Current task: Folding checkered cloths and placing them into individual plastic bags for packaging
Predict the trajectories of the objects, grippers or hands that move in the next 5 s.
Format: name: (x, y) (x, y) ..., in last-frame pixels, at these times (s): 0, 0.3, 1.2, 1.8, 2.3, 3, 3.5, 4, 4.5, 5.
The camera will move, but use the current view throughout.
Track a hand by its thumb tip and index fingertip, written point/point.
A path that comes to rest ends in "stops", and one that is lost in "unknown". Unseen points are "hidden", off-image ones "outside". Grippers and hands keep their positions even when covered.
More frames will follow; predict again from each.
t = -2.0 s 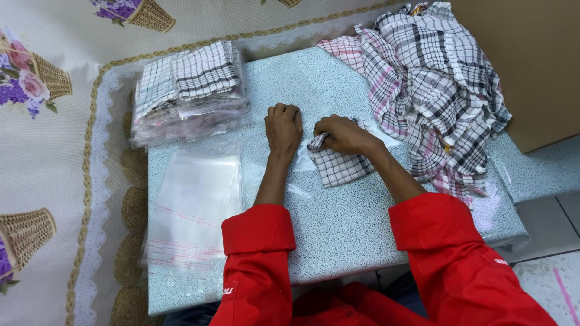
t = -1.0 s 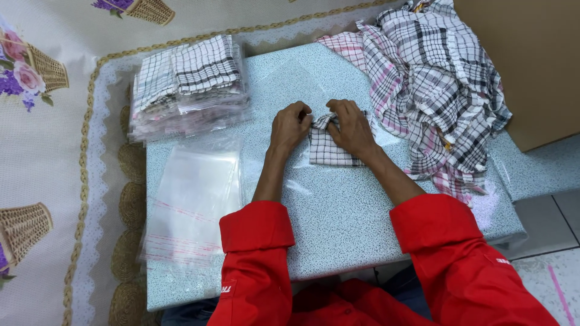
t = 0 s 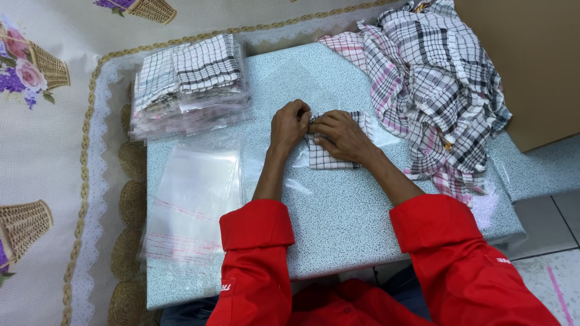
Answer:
folded black-and-white checkered cloth: (336, 140) (335, 140) (335, 134) (335, 130) (338, 127) (330, 130) stops
left hand: (309, 114)/(308, 111) (308, 111)/(308, 108) (303, 118)/(300, 112) (297, 125)/(296, 116) (303, 131)/(304, 131) (296, 130)/(296, 122) (296, 130)/(296, 124) (289, 126)/(292, 118) (291, 128)/(298, 119) (290, 127)/(293, 123)
right hand: (312, 139)/(312, 133) (312, 133)/(310, 125) (313, 132)/(314, 111) (315, 125)/(311, 113) (320, 115)/(320, 101) (313, 122)/(307, 111) (311, 126)/(309, 124) (302, 137)/(299, 129) (297, 141)/(298, 128) (310, 129)/(305, 120)

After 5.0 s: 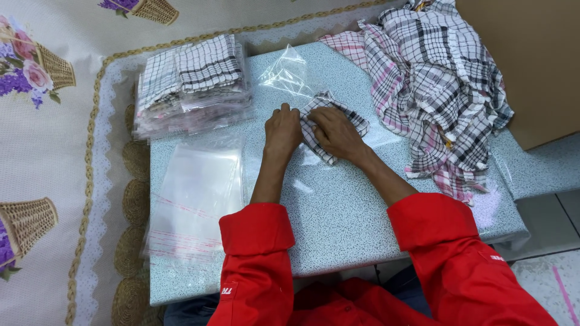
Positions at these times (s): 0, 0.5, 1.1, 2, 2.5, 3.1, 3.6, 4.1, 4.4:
folded black-and-white checkered cloth: (333, 126) (330, 127) (330, 127) (328, 126) (320, 118) (337, 125) (333, 118) (331, 116) (326, 111)
clear plastic bag: (299, 88) (301, 91) (302, 92) (306, 93) (302, 97) (325, 106) stops
left hand: (292, 126)/(295, 122) (296, 124)/(298, 116) (297, 123)/(299, 117) (303, 120)/(299, 111) (273, 102)/(279, 100) (277, 101)/(279, 100) (300, 113)/(290, 102) (300, 111)/(290, 102) (292, 109)/(288, 102)
right hand: (312, 127)/(307, 119) (308, 129)/(310, 109) (306, 131)/(312, 103) (312, 126)/(304, 112) (298, 122)/(293, 105) (312, 128)/(317, 106) (303, 126)/(312, 103) (310, 131)/(313, 106) (309, 120)/(309, 100)

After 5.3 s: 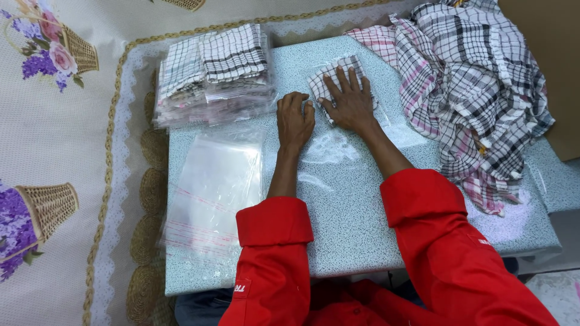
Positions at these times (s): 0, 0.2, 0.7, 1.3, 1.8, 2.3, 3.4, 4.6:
folded black-and-white checkered cloth: (341, 90) (345, 91) (352, 113) (350, 108) (351, 107) (353, 105) (348, 102) (339, 105)
clear plastic bag: (344, 102) (348, 100) (354, 120) (354, 119) (354, 118) (357, 116) (351, 114) (340, 117)
left hand: (308, 103)/(309, 98) (303, 99)/(304, 94) (305, 101)/(306, 96) (308, 105)/(314, 96) (319, 110)/(322, 105) (322, 108)/(321, 104) (330, 112)/(316, 102) (321, 117)/(324, 102)
right hand: (318, 99)/(325, 76) (325, 100)/(330, 75) (334, 125)/(337, 102) (331, 119)/(335, 97) (331, 117)/(335, 100) (335, 136)/(340, 112) (334, 136)/(341, 106) (356, 115)/(359, 120)

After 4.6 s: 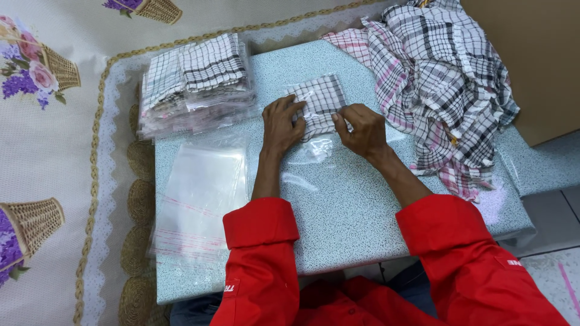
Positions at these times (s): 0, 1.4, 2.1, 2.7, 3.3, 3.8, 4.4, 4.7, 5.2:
folded black-and-white checkered cloth: (318, 106) (325, 105) (330, 100) (302, 117) (168, 68) (169, 74) stops
clear plastic bag: (320, 118) (327, 118) (331, 114) (303, 134) (173, 83) stops
pink and grey plaid cloth: (392, 87) (392, 87) (392, 87) (392, 87) (392, 87) (392, 87) (381, 78) (377, 95) (404, 98)
left hand: (302, 119)/(304, 104) (306, 108)/(286, 113) (316, 115)/(302, 96) (281, 147)/(281, 138) (149, 93)/(148, 89) (108, 87)/(110, 81) (319, 106)/(320, 100) (328, 112)/(332, 95) (349, 114)/(345, 99)
right hand: (334, 115)/(337, 119) (333, 113)/(337, 95) (349, 106)/(362, 88) (320, 145)/(319, 121) (181, 85)/(191, 72) (253, 76)/(252, 58) (357, 101)/(357, 100) (328, 111)/(327, 108) (410, 75)/(404, 87)

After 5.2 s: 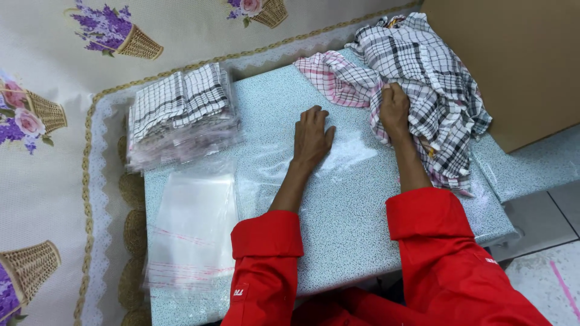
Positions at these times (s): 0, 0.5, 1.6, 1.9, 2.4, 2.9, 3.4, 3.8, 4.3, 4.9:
pink-bordered checkered cloth: (337, 80) (330, 93) (325, 138) (323, 141) (324, 138) (313, 124) (311, 134) (320, 156) (314, 153) (325, 141)
pink and grey plaid cloth: (382, 110) (394, 104) (395, 140) stops
left hand: (333, 128)/(327, 115) (325, 123)/(325, 122) (298, 129)/(302, 115) (306, 123)/(317, 101) (323, 116)/(314, 114) (297, 101)/(294, 100) (296, 126)/(290, 115) (339, 140)/(325, 101) (331, 116)/(316, 116) (333, 142)/(321, 142)
right hand: (387, 88)/(383, 99) (400, 81)/(397, 86) (327, 120)/(327, 104) (326, 116)/(323, 111) (329, 114)/(323, 93) (360, 79)/(361, 75) (375, 74)/(368, 68) (344, 116)/(333, 87) (337, 110)/(333, 89) (369, 65)/(367, 50)

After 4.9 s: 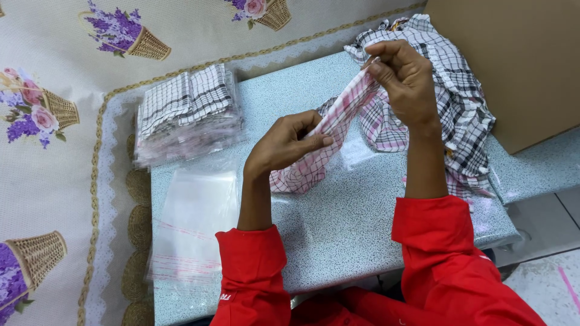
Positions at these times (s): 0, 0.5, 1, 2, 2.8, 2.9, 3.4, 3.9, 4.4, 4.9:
pink-bordered checkered cloth: (324, 140) (364, 127) (328, 121) (332, 161) (330, 162) (331, 159) (342, 110) (350, 105) (332, 145) (320, 153)
left hand: (333, 141)/(321, 142) (344, 141)/(341, 136) (272, 91)/(258, 82) (361, 128)/(331, 117) (331, 116)/(329, 101) (334, 122)/(330, 101) (261, 124)/(267, 99) (255, 111)/(262, 108) (240, 102)/(243, 108) (277, 97)/(276, 100)
right hand: (369, 66)/(368, 51) (467, 26)/(472, 12) (416, 60)/(413, 41) (341, 91)/(345, 88) (358, 81)/(364, 82) (361, 76)/(365, 77) (457, 31)/(457, 38) (467, 36)/(467, 28) (418, 57)/(419, 60) (348, 90)/(341, 80)

